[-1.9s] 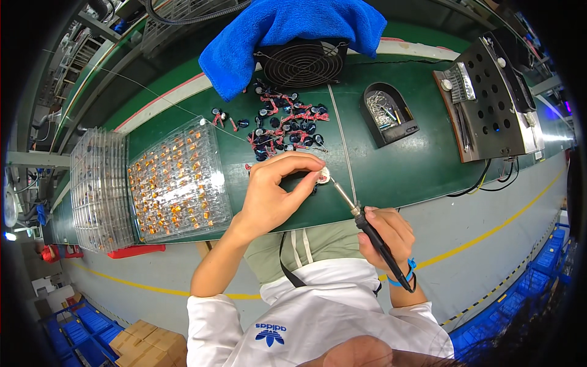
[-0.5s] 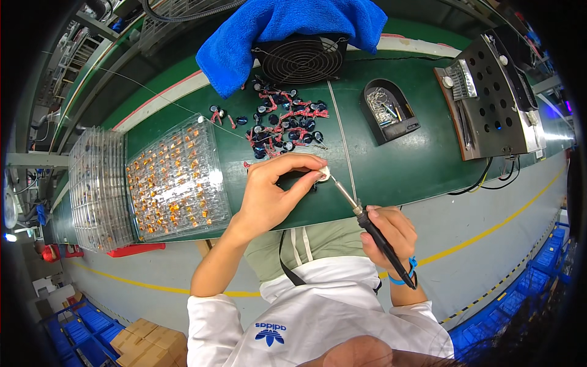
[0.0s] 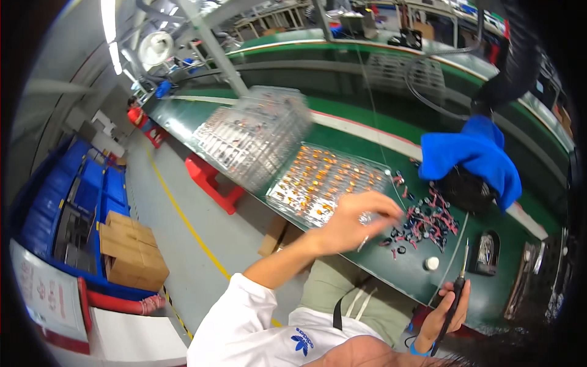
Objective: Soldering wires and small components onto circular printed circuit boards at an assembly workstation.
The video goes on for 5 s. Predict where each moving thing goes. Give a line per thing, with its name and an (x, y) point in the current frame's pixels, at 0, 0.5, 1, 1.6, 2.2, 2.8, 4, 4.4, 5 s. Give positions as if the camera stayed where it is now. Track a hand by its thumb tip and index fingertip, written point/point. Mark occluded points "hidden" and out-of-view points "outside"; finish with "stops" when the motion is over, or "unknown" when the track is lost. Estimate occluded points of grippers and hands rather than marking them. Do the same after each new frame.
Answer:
black-handled soldering iron: (458, 290) (452, 279) (447, 280) (444, 284) (457, 282) (452, 280) (442, 311) (431, 313) (423, 313)
tiny orange circuit board: hidden hidden hidden hidden hidden hidden (428, 233) (429, 252) (428, 256)
left hand: (387, 221)/(395, 213) (217, 130)/(216, 125) (379, 192)/(385, 186) (396, 174)/(402, 166) (424, 254)/(432, 247) (360, 194)/(366, 188) (420, 236)/(427, 229) (424, 253)/(432, 245) (423, 258)/(431, 252)
right hand: (452, 294)/(466, 279) (446, 282)/(460, 269) (441, 281)/(457, 266) (436, 282)/(454, 268) (442, 278)/(454, 269) (434, 277)/(440, 265) (425, 321)/(452, 296) (422, 312)/(439, 302) (416, 311)/(431, 301)

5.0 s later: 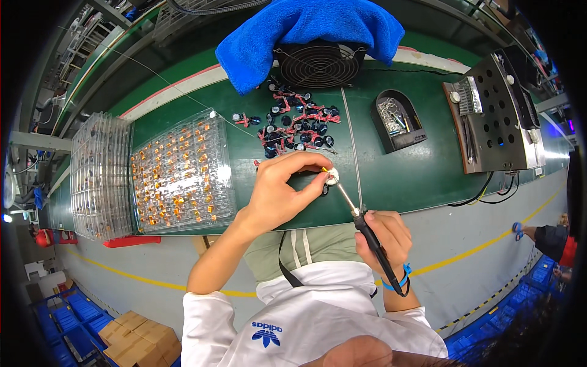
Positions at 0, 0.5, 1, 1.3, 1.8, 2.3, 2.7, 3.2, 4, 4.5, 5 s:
black-handled soldering iron: (366, 231) (369, 231) (367, 230) (371, 227) (379, 220) (380, 176) (379, 184) (369, 204) (380, 209) (357, 191) (362, 187)
small black round component with red wires: hidden hidden hidden hidden hidden hidden hidden (256, 173) (299, 182) (326, 188) (329, 184)
left hand: (321, 176)/(325, 164) (321, 175)/(325, 163) (320, 178)/(327, 158) (321, 177)/(328, 160) (319, 176)/(325, 163) (104, 189)/(98, 183) (81, 221)/(76, 217) (253, 177)/(253, 160) (315, 190)/(325, 181) (313, 193)/(320, 181) (315, 188)/(324, 176)

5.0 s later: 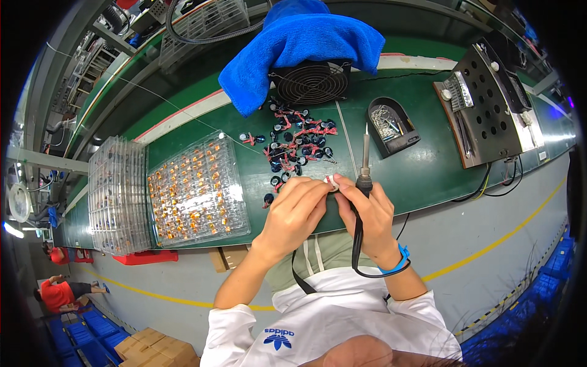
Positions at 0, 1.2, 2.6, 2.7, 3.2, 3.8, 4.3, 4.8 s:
black-handled soldering iron: (362, 192) (365, 195) (378, 229) (377, 232) stops
tiny orange circuit board: hidden hidden (301, 168) (313, 168) (328, 177) stops
left hand: (320, 197)/(327, 184) (280, 195)/(284, 182) (299, 175)/(294, 152) (311, 175)/(307, 151) (327, 184)/(327, 163) unknown
right hand: (338, 196)/(339, 182) (351, 198)/(346, 192) (368, 250)/(379, 210) (366, 247)/(378, 214) (364, 234)/(375, 219) stops

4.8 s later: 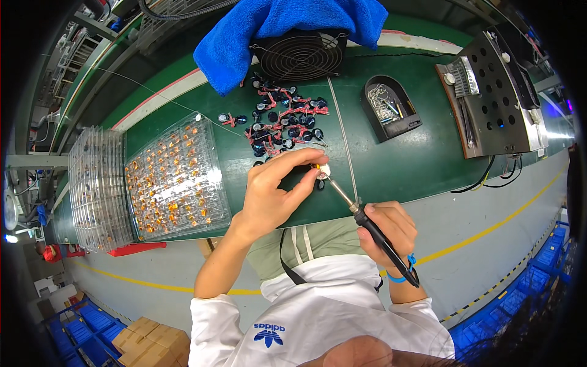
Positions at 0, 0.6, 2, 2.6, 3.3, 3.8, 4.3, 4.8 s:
black-handled soldering iron: (368, 225) (380, 222) (370, 166) (361, 178) (362, 186) (376, 184) (352, 185) (372, 177)
small black round component with red wires: hidden hidden (247, 189) (247, 189) (247, 191) (300, 190) (312, 184) (315, 184)
left hand: (313, 173)/(319, 153) (316, 169)/(323, 152) (89, 245)/(88, 243) (80, 240)/(78, 238) (239, 192)/(237, 185) (287, 181)/(290, 175) (311, 167)/(311, 159) (155, 173)/(151, 164)
right hand: (356, 227)/(367, 209) (367, 227)/(378, 203) (363, 174)/(370, 144) (352, 189)/(361, 157) (346, 194)/(359, 160) (348, 192)/(352, 182) (336, 186)/(335, 184) (350, 184)/(354, 172)

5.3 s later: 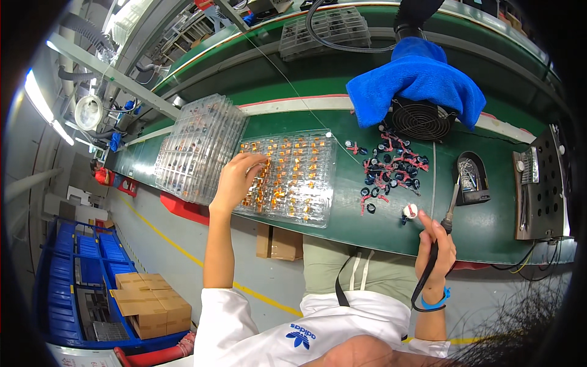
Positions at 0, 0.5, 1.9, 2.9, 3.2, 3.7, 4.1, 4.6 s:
black-handled soldering iron: (443, 230) (442, 232) (438, 268) (429, 267) (435, 269) (429, 268) (429, 267) (441, 268)
tiny orange circuit board: (267, 161) (268, 160) (409, 201) (409, 208) stops
left hand: (259, 166)/(263, 158) (263, 167)/(266, 157) (404, 205)/(410, 193) (403, 212)/(408, 202) stops
right hand: (424, 231)/(433, 220) (424, 232)/(433, 219) (426, 274)/(441, 255) (416, 268)/(433, 254) (422, 268)/(437, 256) (417, 269)/(433, 255) (416, 269)/(433, 254) (425, 271)/(444, 254)

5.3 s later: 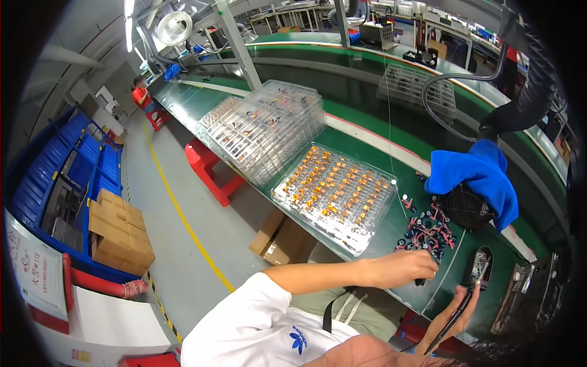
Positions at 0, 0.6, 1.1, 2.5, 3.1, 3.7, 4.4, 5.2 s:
black-handled soldering iron: (466, 298) (463, 299) (460, 307) (443, 300) (434, 295) (442, 296) (444, 320) (418, 325)
small black round component with red wires: hidden hidden hidden (425, 263) (425, 282) (424, 275) (424, 275) hidden
tiny orange circuit board: hidden hidden hidden hidden hidden hidden (419, 239) (428, 268)
left hand: (418, 280)/(432, 276) (231, 121)/(232, 116) (220, 120)/(219, 117) (415, 264)/(420, 257) (411, 281)/(417, 276) (318, 156)/(322, 149) (412, 242)/(419, 234) (423, 269)/(436, 261)
right hand: (462, 295)/(477, 285) (458, 293)/(472, 283) (456, 300)/(470, 291) (432, 294)/(437, 292) (425, 291)/(428, 288) (429, 292)/(437, 287) (427, 324)/(449, 308) (410, 321)/(427, 314)

